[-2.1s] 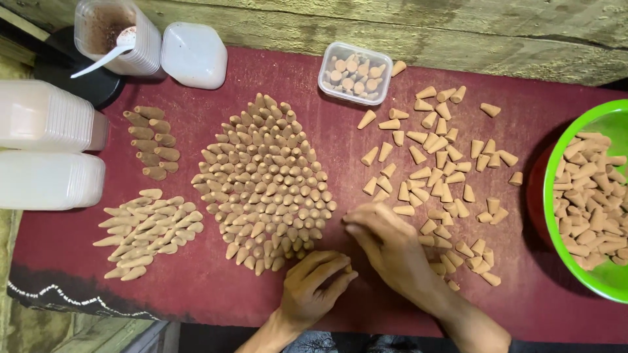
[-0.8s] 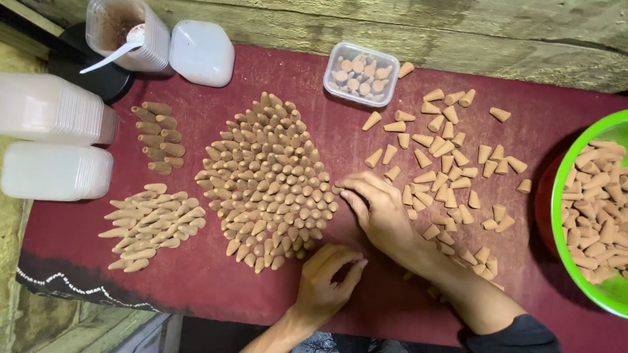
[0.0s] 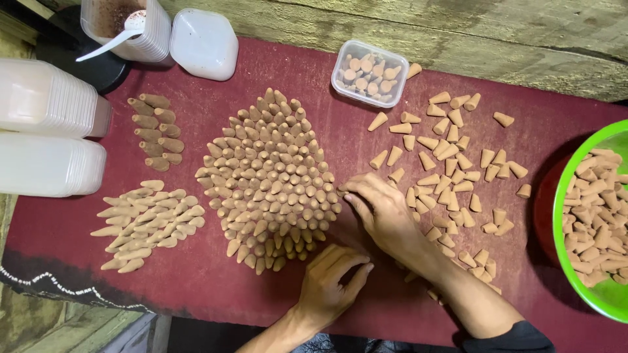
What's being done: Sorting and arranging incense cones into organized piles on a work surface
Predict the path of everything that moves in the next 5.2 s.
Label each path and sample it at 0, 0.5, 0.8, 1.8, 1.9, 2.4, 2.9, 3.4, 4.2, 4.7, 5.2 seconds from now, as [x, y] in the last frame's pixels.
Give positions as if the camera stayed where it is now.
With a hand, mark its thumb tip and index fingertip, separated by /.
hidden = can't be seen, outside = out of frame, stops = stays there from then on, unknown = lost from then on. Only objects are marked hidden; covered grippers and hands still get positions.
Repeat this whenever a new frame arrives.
tan incense cone: hidden hidden hidden hidden hidden hidden hidden hidden hidden [402, 244] [417, 259]
left hand: [371, 262]/[368, 262] [373, 261]/[370, 261] [375, 262]/[371, 261] [376, 262]/[374, 260] [378, 263]/[375, 261] [380, 265]/[379, 253] [394, 262]/[388, 244] [417, 263]/[413, 248] [417, 255]/[415, 247] [420, 265]/[415, 245] [423, 266]/[420, 255]
right hand: [347, 195]/[343, 190] [345, 204]/[342, 196] [347, 202]/[344, 195] [372, 198]/[372, 186] [395, 202]/[396, 188] [430, 207]/[436, 196] [431, 210]/[433, 197] [436, 215]/[433, 200] [447, 214]/[450, 203] [472, 240]/[473, 227] [482, 278]/[476, 263]

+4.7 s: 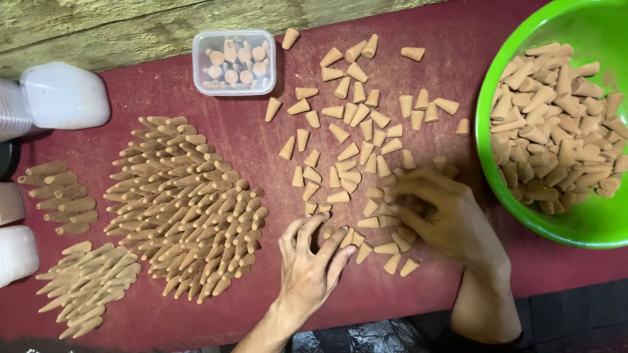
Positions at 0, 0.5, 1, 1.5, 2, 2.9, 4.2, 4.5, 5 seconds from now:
tan incense cone: [391, 264] [391, 264] [381, 253] [317, 231] [259, 205] [263, 200] stops
tan incense cone: [329, 233] [344, 246] [340, 251] [301, 283] [288, 277] [266, 268] [248, 182] stops
left hand: [354, 249]/[343, 230] [351, 251]/[346, 241] [344, 253]/[338, 249] [305, 284]/[294, 281] [253, 297]/[244, 297] [262, 273]/[244, 271] [281, 277]/[277, 282] [282, 274]/[279, 277] [291, 267]/[287, 264]
right hand: [393, 210]/[389, 196] [413, 249]/[408, 231] [383, 259]/[383, 247] [318, 239]/[310, 231] [246, 214]/[248, 205] [255, 288]/[252, 267] [240, 190]/[231, 181] [242, 192]/[234, 175] [334, 163]/[331, 151]

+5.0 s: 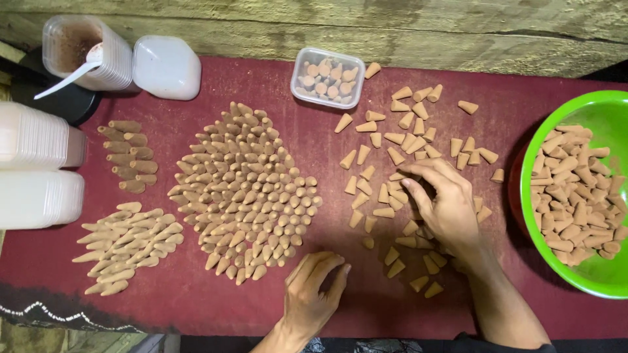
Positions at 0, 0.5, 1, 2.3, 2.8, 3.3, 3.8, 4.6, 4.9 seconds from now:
tan incense cone: hidden hidden [383, 201] [368, 188] [304, 172] stops
left hand: [345, 264]/[343, 260] [394, 218]/[384, 206] [386, 205]/[386, 198] [392, 247]/[387, 240] [321, 302]/[317, 301] [326, 290]/[323, 290] [374, 261]/[372, 248] [392, 251]/[387, 241] [419, 241]/[411, 221]
right hand: [404, 178]/[402, 168] [398, 201]/[402, 183] [392, 206]/[392, 187] [378, 193]/[378, 182] [303, 177]/[298, 169] [313, 170]/[306, 161] [433, 233]/[432, 222] [461, 243]/[460, 239] [460, 238]/[464, 224]

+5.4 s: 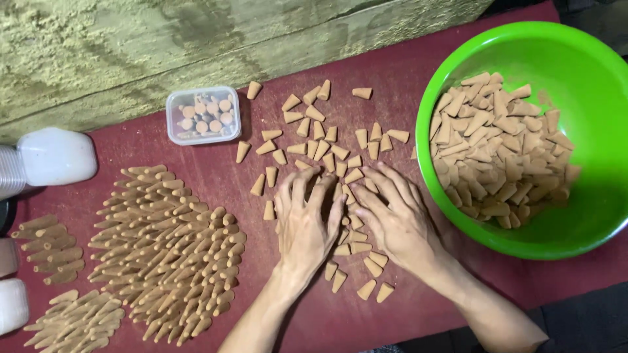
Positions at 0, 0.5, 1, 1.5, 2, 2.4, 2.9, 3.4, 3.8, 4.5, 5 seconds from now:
bunch of loose tan incense cones: [339, 172] [342, 172] [326, 168] [319, 172] [320, 181] [316, 182] [319, 179] [321, 186] [328, 194] [329, 199] [337, 195]
left hand: [342, 197]/[332, 179] [340, 194]/[331, 168] [314, 185]/[291, 162] [295, 178]/[256, 155] [286, 172]/[244, 148] [287, 169]/[248, 144] [286, 170]/[262, 149] [293, 173]/[269, 149] [294, 173]/[297, 162] [279, 186]/[283, 168] [278, 191]/[284, 173]
right hand: [357, 208]/[355, 187] [356, 184]/[369, 148] [333, 183]/[344, 151] [318, 170]/[331, 131] [285, 127]/[305, 103] [265, 131]/[271, 101] [258, 113]/[248, 94] [279, 127]/[279, 122] [314, 167]/[309, 157] [301, 141]/[304, 108] [331, 162]/[320, 146]

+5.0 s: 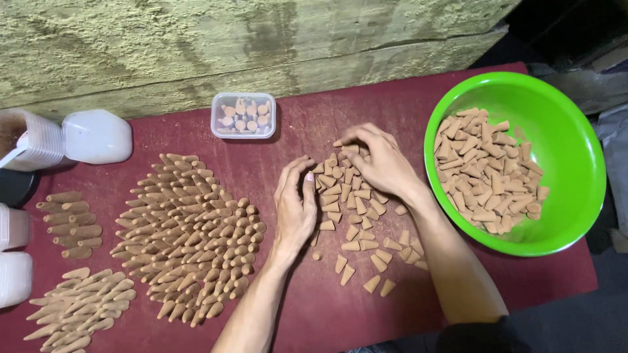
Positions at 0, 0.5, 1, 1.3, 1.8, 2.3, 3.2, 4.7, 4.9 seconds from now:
tan incense cone: hidden hidden hidden hidden [355, 196] [318, 195] [225, 191] hidden hidden
bunch of loose tan incense cones: [348, 194] [346, 187] [345, 185] [345, 189] [352, 177] stops
left hand: [308, 177]/[314, 162] [308, 176]/[313, 165] [313, 177]/[315, 164] [322, 180]/[318, 165] [352, 205]/[354, 195] [318, 208]/[317, 190] [187, 265]/[176, 250] [311, 193]/[302, 171] [299, 186]/[293, 166]
right hand: [351, 159]/[343, 145] [363, 161]/[354, 159] [352, 161]/[354, 156] [354, 178]/[354, 172] [357, 201]/[360, 183] [320, 191]/[318, 177] [229, 191]/[225, 184] [364, 188]/[363, 180] [363, 191]/[363, 181]

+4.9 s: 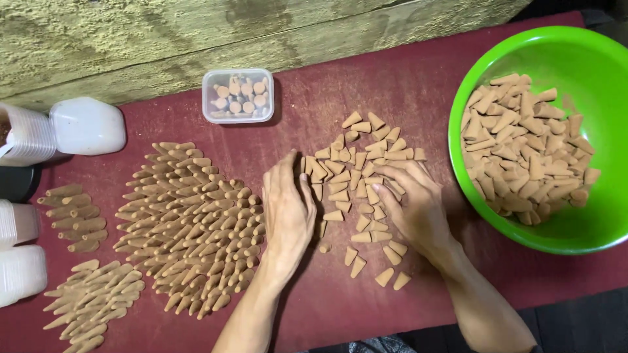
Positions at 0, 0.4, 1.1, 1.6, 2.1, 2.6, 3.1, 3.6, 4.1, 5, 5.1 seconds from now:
tan incense cone: hidden hidden hidden [352, 191] [323, 216] [229, 185] [208, 177] [211, 181] [205, 181] hidden hidden
left hand: [301, 178]/[295, 155] [308, 178]/[306, 155] [306, 178]/[315, 164] [349, 201]/[349, 194] [323, 224]/[321, 216] [199, 250]/[187, 238] [156, 244]/[147, 227] [160, 239]/[153, 222] [194, 242]/[183, 227] [342, 256]/[333, 238] [341, 255]/[335, 240]
right hand: [373, 182]/[374, 170] [368, 184]/[369, 168] [378, 185]/[373, 179] [367, 201]/[368, 184] [324, 218]/[325, 206] [231, 187]/[231, 179] [217, 180]/[211, 168] [218, 182]/[214, 173] [234, 181]/[228, 167] [387, 296]/[399, 259] [390, 292]/[392, 267]

